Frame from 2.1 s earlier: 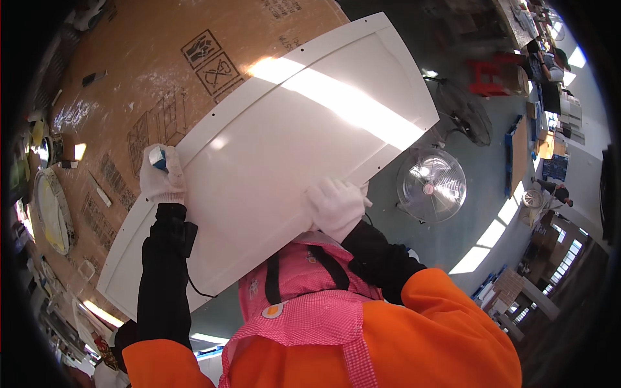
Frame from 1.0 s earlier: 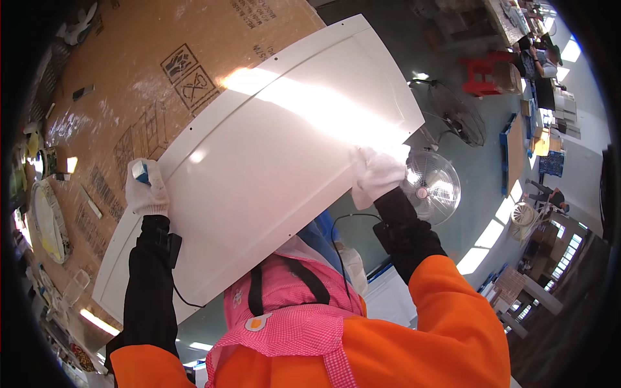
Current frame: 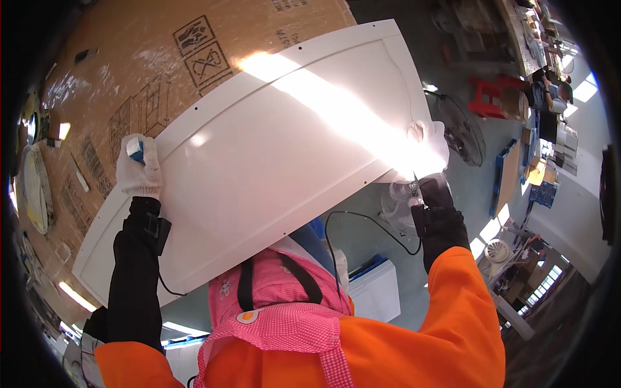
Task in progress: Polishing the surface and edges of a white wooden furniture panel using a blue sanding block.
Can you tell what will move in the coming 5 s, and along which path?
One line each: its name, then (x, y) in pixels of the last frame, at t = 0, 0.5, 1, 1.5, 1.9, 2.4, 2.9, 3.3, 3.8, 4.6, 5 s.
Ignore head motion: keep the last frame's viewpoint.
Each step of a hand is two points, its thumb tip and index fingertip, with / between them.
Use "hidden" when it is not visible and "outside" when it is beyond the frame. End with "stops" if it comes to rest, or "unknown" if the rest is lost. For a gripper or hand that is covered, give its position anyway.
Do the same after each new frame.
blue sanding block: (136, 149) (136, 151) (136, 151) (133, 152) (127, 159) (120, 163) (118, 160) (114, 163) (113, 164) (117, 167) (119, 168)
off-white wiping cloth: (406, 167) (327, 217) (328, 227) (415, 161) (412, 163) (416, 155) (419, 146) (420, 146) (413, 153) (412, 148) (415, 145)
left hand: (150, 137)/(143, 139) (147, 140)/(142, 141) (148, 140)/(143, 142) (145, 141)/(141, 142) (139, 147)/(137, 147) (132, 151)/(131, 151) (129, 150)/(128, 148) (126, 154)/(124, 150) (127, 155)/(125, 152) (130, 156)/(129, 153) (131, 156)/(130, 153)
right hand: (409, 131)/(416, 130) (338, 177)/(346, 177) (342, 185)/(345, 180) (418, 138)/(424, 132) (419, 132)/(419, 127) (418, 132)/(417, 128) (418, 117)/(417, 111) (419, 120)/(417, 114) (419, 134)/(418, 129) (415, 111)/(414, 104) (416, 106)/(415, 99)

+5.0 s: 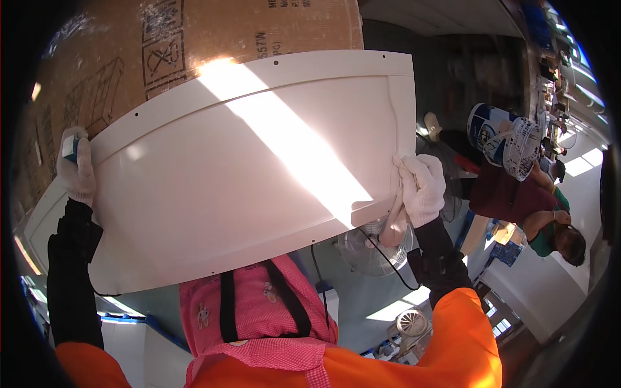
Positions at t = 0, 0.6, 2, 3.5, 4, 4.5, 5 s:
off-white wiping cloth: (388, 209) (400, 182) (404, 183) (389, 214) (383, 221) (380, 215) (361, 234)
right hand: (404, 164)/(406, 157) (404, 112)/(406, 105) (401, 124)/(400, 115) (401, 178)/(400, 173) (395, 202)/(397, 198) (396, 193)/(396, 189) (377, 211)/(382, 206)

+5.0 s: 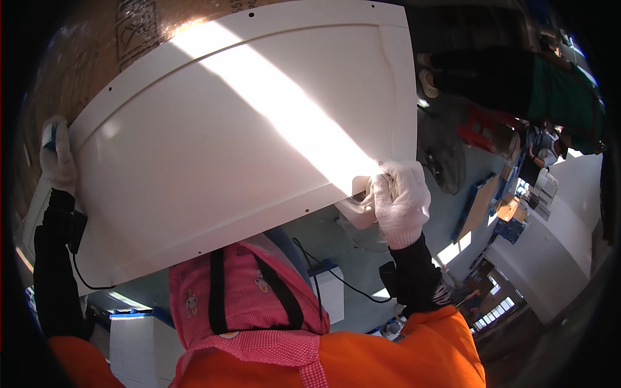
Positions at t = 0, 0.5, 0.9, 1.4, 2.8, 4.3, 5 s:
off-white wiping cloth: (361, 203) (362, 184) (354, 180) (355, 129) (334, 193) (378, 187) (379, 185)
right hand: (378, 176)/(383, 170) (390, 124)/(397, 124) (391, 99)/(397, 100) (382, 45)/(390, 46) (387, 142)/(392, 150) (403, 151)/(407, 144) (399, 164)/(402, 158)

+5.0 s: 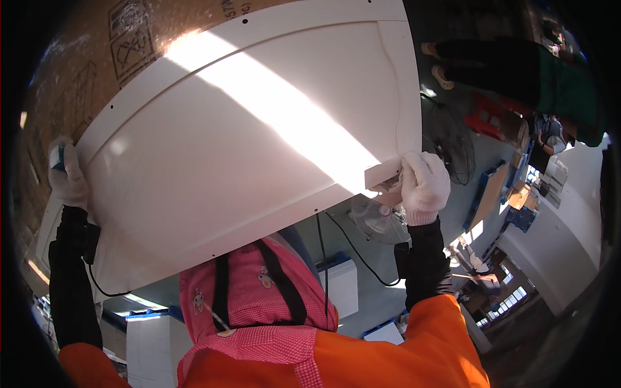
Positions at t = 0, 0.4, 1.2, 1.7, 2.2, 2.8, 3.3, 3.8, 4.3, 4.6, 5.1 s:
off-white wiping cloth: (385, 181) (385, 183) (383, 174) (389, 168) (388, 169) (402, 127) (396, 102) (395, 98) (391, 101) (395, 142) (382, 201)
left hand: (67, 148)/(67, 138) (69, 148)/(69, 140) (69, 149)/(70, 140) (69, 150)/(70, 142) (72, 150)/(73, 143) (74, 149)/(75, 144) (75, 148)/(76, 146) (77, 148)/(77, 146) (77, 151)/(78, 147) (75, 149)/(76, 145) (69, 148)/(71, 143)
right hand: (405, 160)/(407, 154) (407, 165)/(408, 160) (406, 146)/(408, 141) (407, 128)/(409, 123) (412, 115)/(412, 107) (401, 51)/(402, 45) (393, 28)/(394, 22) (393, 22)/(393, 16) (389, 0)/outside (409, 72)/(409, 62) (373, 199)/(375, 193)

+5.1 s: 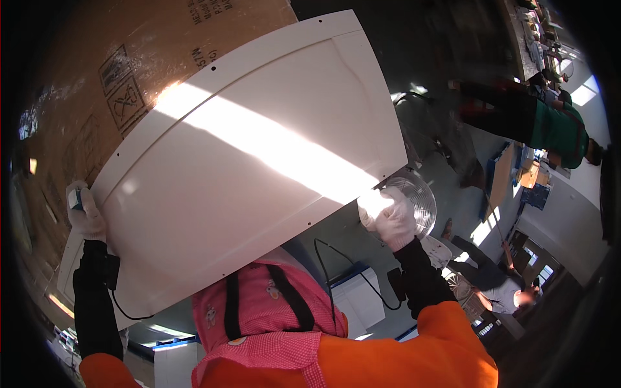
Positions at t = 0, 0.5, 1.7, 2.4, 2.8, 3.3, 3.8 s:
blue sanding block: (76, 200) (73, 195) (135, 330) (116, 350) (133, 345) (105, 304) (86, 304)
off-white wiping cloth: (376, 207) (352, 280) (78, 118) stops
left hand: (83, 190)/(85, 185) (82, 183)/(85, 178) (135, 335)/(138, 310) (113, 355)/(109, 328) (141, 348)/(113, 322) (113, 344)/(103, 331) (70, 308)/(65, 303)
right hand: (369, 205)/(370, 200) (336, 262)/(341, 263) (181, 287)/(194, 290) (178, 330)/(172, 324) (126, 335)/(132, 333) (102, 305)/(105, 300) (84, 305)/(86, 301)

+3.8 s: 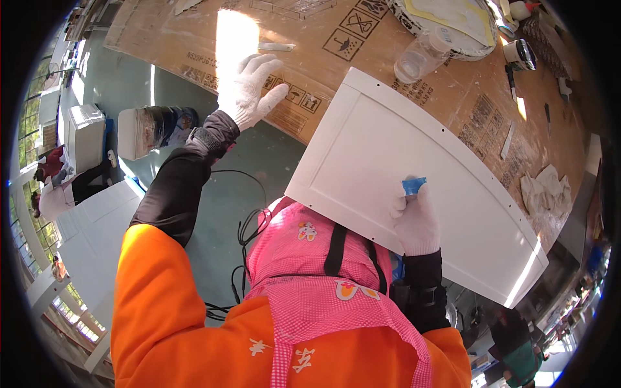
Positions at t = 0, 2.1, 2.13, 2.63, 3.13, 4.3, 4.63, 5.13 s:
blue sanding block: (413, 185) (373, 62) (372, 62) (372, 69) (365, 65) (364, 66) (363, 71) (358, 74)
left hand: (282, 85)/(279, 67) (335, 77)/(343, 51) stops
right hand: (424, 188)/(410, 179) (370, 68)/(374, 51) (369, 68)/(373, 52) (370, 76)/(374, 60) (364, 75)/(365, 58) (360, 78)/(361, 61) stops

